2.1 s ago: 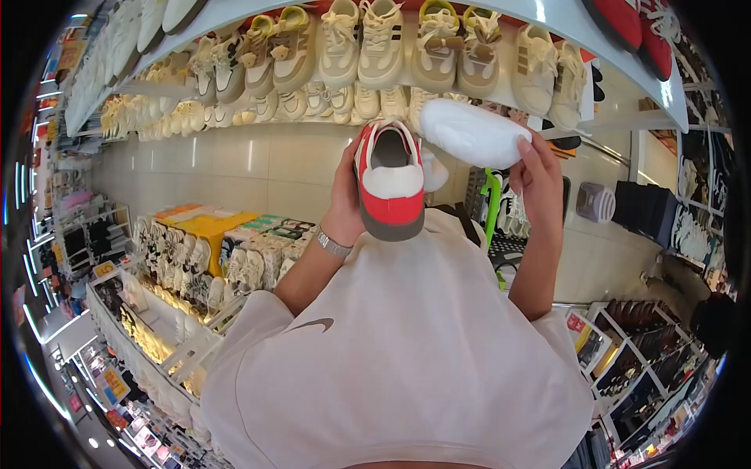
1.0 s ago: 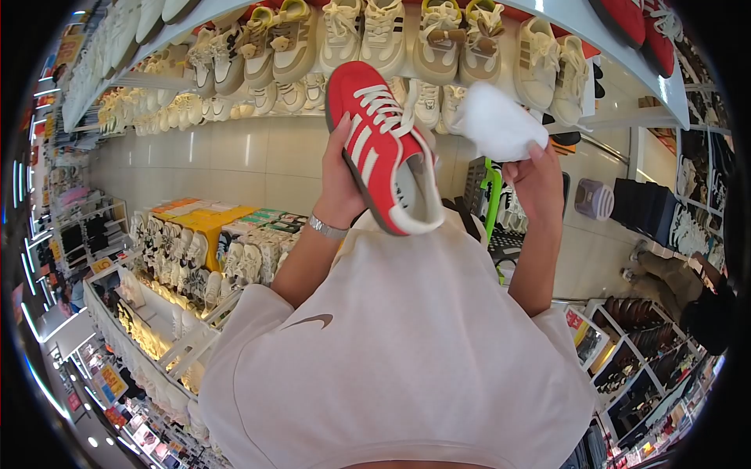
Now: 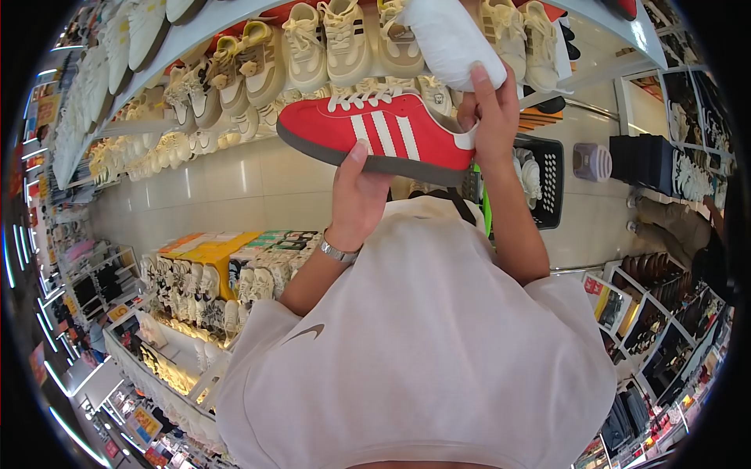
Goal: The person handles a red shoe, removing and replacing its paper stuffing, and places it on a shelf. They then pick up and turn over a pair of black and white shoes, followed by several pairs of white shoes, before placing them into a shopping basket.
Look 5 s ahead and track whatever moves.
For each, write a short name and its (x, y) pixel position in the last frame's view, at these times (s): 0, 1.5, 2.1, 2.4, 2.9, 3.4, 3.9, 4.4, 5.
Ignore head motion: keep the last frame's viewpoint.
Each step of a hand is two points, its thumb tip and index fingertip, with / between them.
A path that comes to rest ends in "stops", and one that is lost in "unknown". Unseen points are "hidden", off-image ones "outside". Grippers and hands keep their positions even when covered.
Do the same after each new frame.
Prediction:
red sneaker with white stripes: (378, 136) (404, 182) (420, 190) (419, 183) (403, 176) (399, 176) (396, 183) (389, 189) (370, 224)
large white paper shoe stuffing: (455, 42) (431, 51) (431, 89) (439, 85) (427, 68) (423, 72) (434, 61) (479, 46) (492, 67)
small white shoe support roll: hidden (463, 202) (471, 200) (469, 196) (454, 206) (455, 213) (452, 211) (442, 216) (407, 182)
left hand: (356, 142)/(371, 117) (376, 126)/(443, 148) (413, 144)/(459, 165) (396, 152)/(442, 175) (398, 154)/(447, 174) (397, 158)/(446, 178) (384, 160)/(430, 184) (370, 144)/(417, 173) (319, 251)/(392, 203)
right hand: (475, 69)/(479, 60) (464, 67)/(421, 77) (458, 94)/(442, 110) (467, 87)/(454, 106) (460, 77)/(447, 78) (450, 81)/(439, 83) (458, 77)/(441, 78) (505, 70)/(474, 52) (517, 95)/(501, 77)

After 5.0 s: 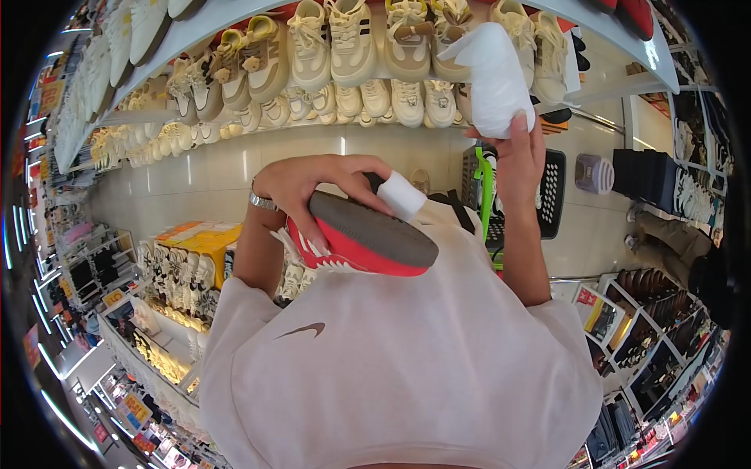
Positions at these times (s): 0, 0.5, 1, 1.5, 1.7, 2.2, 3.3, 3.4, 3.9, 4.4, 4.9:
red sneaker with white stripes: (361, 237) (347, 168) (354, 160) (343, 144) (342, 141) (340, 144) (362, 157) (355, 152) (354, 161) (349, 156) (326, 177)
large white paper shoe stuffing: (498, 80) (485, 97) (429, 178) (416, 175) (406, 170) (393, 176) hidden hidden hidden hidden hidden
small white shoe support roll: (401, 196) (387, 151) hidden hidden hidden hidden hidden hidden hidden hidden (365, 140)
left hand: (310, 261)/(385, 215) (342, 144)/(361, 138) (322, 138)/(354, 125) (308, 137)/(331, 117) (308, 132)/(328, 114) (309, 133)/(334, 116) (329, 136)/(353, 122) (323, 137)/(343, 121) (325, 141)/(348, 130) (318, 138)/(343, 133) (296, 158)/(332, 144)
right hand: (521, 112)/(506, 91) (512, 121)/(503, 104) (453, 167)/(460, 162) (419, 180)/(449, 166) (406, 167)/(434, 160) (408, 186)/(417, 173) (394, 148)/(394, 125) (393, 146)/(390, 124) (394, 160)/(378, 124) (371, 155)/(359, 117) (359, 145)/(363, 135)

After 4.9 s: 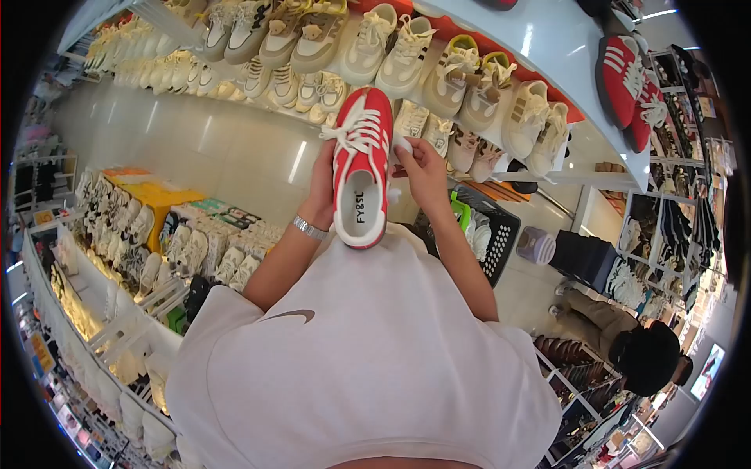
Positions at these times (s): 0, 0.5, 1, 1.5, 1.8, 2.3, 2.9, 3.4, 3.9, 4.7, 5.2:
red sneaker with white stripes: (361, 164) (353, 141) (326, 126) (328, 128) (345, 122) (414, 132) (479, 162) (578, 21) (578, 38) (570, 20) (572, 20)
small white shoe support roll: (401, 148) (368, 177) hidden hidden hidden hidden hidden hidden hidden hidden hidden
black shopping basket with green handle: (481, 237) (481, 237) (481, 237) (481, 237) (481, 237) (481, 237) (481, 237) (481, 237) (499, 240) (500, 240) (492, 239)
left hand: (341, 135)/(379, 138) (321, 106)/(351, 107) (291, 96)/(321, 96) (299, 97)/(329, 99) (313, 94)/(336, 94) (379, 168)/(387, 98) (420, 193)/(463, 119) (561, 41)/(597, 27) (578, 99)/(613, 61) (577, 73)/(597, 45) (580, 67)/(599, 51)
right hand: (397, 150)/(398, 143) (384, 198)/(387, 171) (329, 176)/(329, 162) (325, 165)/(350, 125) (369, 155)/(370, 128) (490, 163)/(469, 143) (579, 178)/(550, 147) (520, 169)/(520, 152) (451, 239)/(456, 241) (448, 235)/(446, 239) (450, 229)/(449, 237)

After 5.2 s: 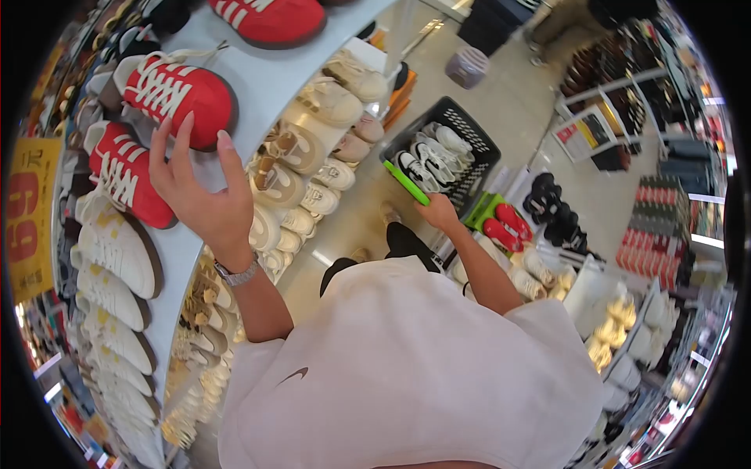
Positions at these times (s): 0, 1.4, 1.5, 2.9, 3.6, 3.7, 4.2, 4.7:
black shopping basket with green handle: (440, 157) (475, 224) (474, 224) (486, 165) (497, 161) (501, 162) (504, 161) (467, 142)
left hand: (223, 136)/(193, 112) (436, 233)/(430, 219) (435, 230)/(431, 217) (461, 202)/(456, 190) (467, 205)/(459, 192) (470, 206)/(460, 194) (477, 210)/(459, 199) (460, 178)/(455, 176)
right hand: (416, 204)/(425, 204) (366, 364)/(364, 364) (370, 364)/(371, 363) (415, 301)/(416, 298) (437, 305)/(433, 299) (440, 303)/(436, 297) (451, 295)/(449, 292) (437, 275)/(438, 275)

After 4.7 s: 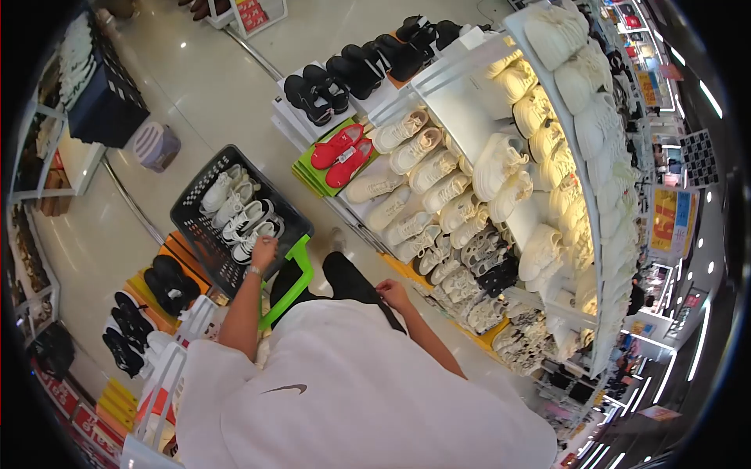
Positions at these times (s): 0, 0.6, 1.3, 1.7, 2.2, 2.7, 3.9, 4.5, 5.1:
pair of black and white sneakers: (253, 230) (256, 233) (248, 226) (250, 229) (251, 237) (259, 245) (354, 216) (385, 237) (400, 231)
left hand: (276, 238)/(272, 238) (278, 221)/(256, 213) (256, 214)/(246, 231) (254, 226)/(239, 234) (270, 248)/(256, 249) (276, 269)/(263, 257) (309, 213)/(324, 210) (390, 214)/(408, 214) (422, 224)/(430, 211)
right hand: (377, 291)/(377, 289) (383, 323)/(382, 323) (377, 312)/(375, 311) (315, 256)/(317, 253) (243, 243)/(248, 236) (248, 256)/(263, 251) (419, 247)/(428, 244) (483, 246)/(483, 244) (503, 240)/(504, 234)

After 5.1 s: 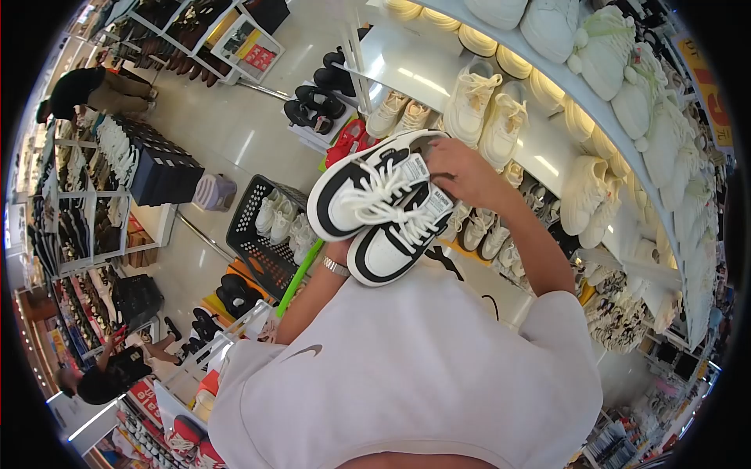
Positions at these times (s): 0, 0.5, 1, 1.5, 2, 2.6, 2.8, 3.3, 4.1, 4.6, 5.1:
pair of black and white sneakers: (383, 206) (354, 207) (347, 198) (333, 195) (322, 202) (325, 197) (335, 200) (360, 215) (397, 297) (390, 297) (368, 287)
left hand: (332, 191)/(361, 176) (329, 158)/(361, 155) (314, 163)/(339, 158) (295, 181)/(319, 179) (284, 192)/(309, 189) (291, 187)/(314, 185) (301, 185)/(324, 187) (327, 188)/(347, 188) (359, 269)/(380, 270) (348, 282)/(370, 284) (321, 279)/(340, 277)
right hand: (434, 180)/(427, 171) (393, 201)/(379, 197) (363, 184)/(355, 149) (372, 160)/(370, 155) (343, 153)/(348, 158) (347, 147)/(350, 152) (362, 153)/(363, 160) (392, 176)/(391, 181) (433, 288)/(430, 272) (435, 284)/(425, 280) (414, 267)/(406, 266)

